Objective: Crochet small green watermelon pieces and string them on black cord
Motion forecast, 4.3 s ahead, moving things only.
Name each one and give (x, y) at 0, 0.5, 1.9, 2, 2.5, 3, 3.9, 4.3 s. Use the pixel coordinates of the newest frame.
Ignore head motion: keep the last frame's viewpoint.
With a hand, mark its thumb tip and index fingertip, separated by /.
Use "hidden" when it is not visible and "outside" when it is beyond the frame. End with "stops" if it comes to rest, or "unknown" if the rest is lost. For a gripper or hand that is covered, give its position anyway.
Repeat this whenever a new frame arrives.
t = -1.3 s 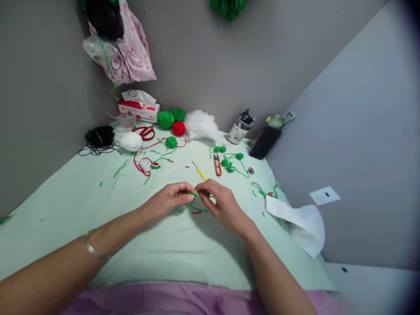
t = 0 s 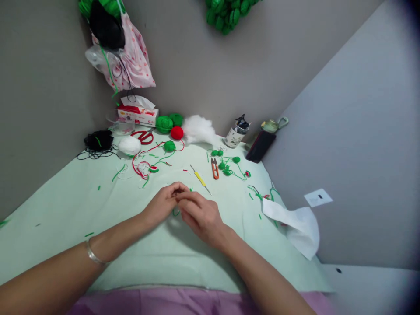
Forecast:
metal yarn needle: hidden hidden (191, 189) hidden hidden hidden (194, 191) (201, 195)
left hand: (188, 198)/(189, 196) (187, 187)/(185, 187) (191, 197)/(185, 192) (191, 197)/(185, 191) (191, 199)/(185, 194) (193, 203)/(188, 195) (193, 198)/(191, 195) (193, 200)/(193, 196)
right hand: (185, 208)/(177, 209) (199, 201)/(198, 206) (198, 195)/(190, 194) (198, 193)/(193, 191) (195, 197)/(188, 195) (193, 203)/(188, 201) (200, 193)/(193, 192) (206, 190)/(200, 193)

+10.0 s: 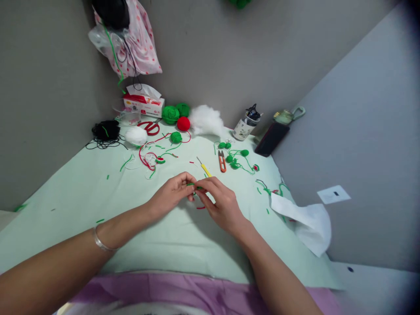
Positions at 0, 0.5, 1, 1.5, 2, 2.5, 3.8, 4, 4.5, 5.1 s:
small green crochet watermelon piece: (193, 187) (190, 189) (192, 197) (201, 192) (201, 191) (200, 191) (201, 196) (201, 192) (192, 189) (195, 193)
metal yarn needle: hidden hidden hidden (221, 174) (208, 188) (208, 190) (206, 194) (206, 190) (221, 180) (244, 166)
left hand: (198, 185)/(196, 187) (195, 195)/(193, 192) (194, 203)/(195, 200) (202, 193)/(204, 192) (202, 192)/(201, 190) (201, 193)/(202, 191) (202, 197)/(203, 196) (203, 194)/(201, 192) (199, 193)/(196, 191) (200, 198)/(195, 194)
right hand: (200, 191)/(194, 187) (206, 193)/(195, 195) (239, 165)/(238, 171) (229, 172)/(227, 174) (217, 184)/(210, 187) (217, 185)/(210, 189) (211, 193)/(205, 195) (209, 189)/(206, 188) (202, 194)/(195, 193) (245, 166)/(243, 169)

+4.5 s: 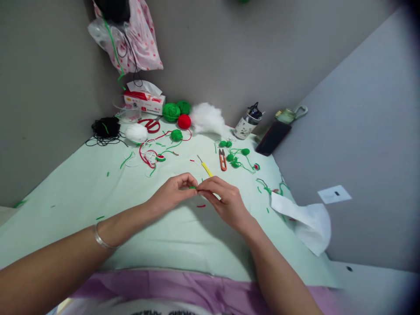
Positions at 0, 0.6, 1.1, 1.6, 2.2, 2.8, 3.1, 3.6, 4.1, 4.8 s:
small green crochet watermelon piece: (193, 187) (196, 191) (201, 190) (202, 190) (202, 190) (196, 187) (196, 189) (194, 186) (201, 189) (201, 187)
metal yarn needle: (222, 179) (245, 165) (209, 188) (208, 189) (206, 189) (207, 188) (208, 187) (209, 186) (215, 181) (207, 184)
right hand: (202, 192)/(196, 191) (247, 164)/(244, 167) (217, 185)/(210, 187) (216, 186)/(210, 189) (209, 187)/(206, 189) (204, 191)/(197, 187) (206, 191)/(197, 194) (215, 183)/(214, 188) (219, 182)/(217, 185) (210, 185)/(208, 186)

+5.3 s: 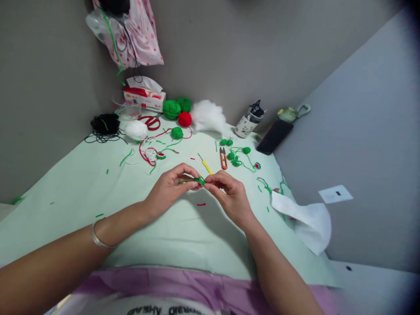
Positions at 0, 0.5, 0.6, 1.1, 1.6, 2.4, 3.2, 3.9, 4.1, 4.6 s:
small green crochet watermelon piece: (200, 181) (201, 184) (200, 183) (200, 183) (201, 186) (201, 187) (200, 187) (198, 190) (201, 191) (203, 189)
metal yarn needle: (203, 181) (203, 182) (203, 183) (215, 177) (210, 186) (208, 188) hidden hidden (237, 167) (208, 183)
left hand: (200, 184)/(198, 179) (201, 186)/(197, 189) (200, 183)/(194, 183) (201, 186)/(199, 181) (202, 189)/(200, 183) (201, 190)/(202, 186) (202, 189)/(201, 186) (202, 193)/(199, 190) (202, 193)/(201, 189) (202, 190)/(205, 187)
right hand: (205, 185)/(205, 186) (206, 185)/(204, 188) (205, 185)/(204, 188) (217, 178)/(216, 175) (217, 184)/(212, 182) (217, 185)/(210, 186) (207, 186)/(200, 184) (236, 171)/(233, 179) (245, 165)/(240, 167) (219, 182)/(211, 184)

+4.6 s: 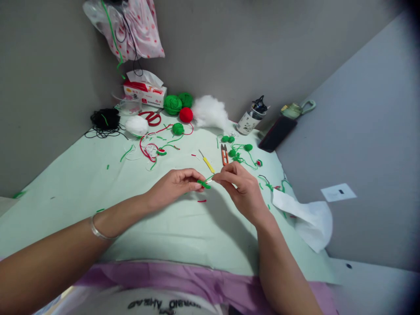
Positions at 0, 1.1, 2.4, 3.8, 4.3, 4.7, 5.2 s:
metal yarn needle: (209, 179) hidden (209, 180) hidden (236, 169) (209, 183) (208, 183)
right hand: (220, 178)/(212, 180) (209, 183)/(202, 175) (220, 178)/(213, 180) (206, 186)/(196, 186) (243, 165)/(240, 169) (219, 179)/(211, 182) (220, 181)/(212, 184)

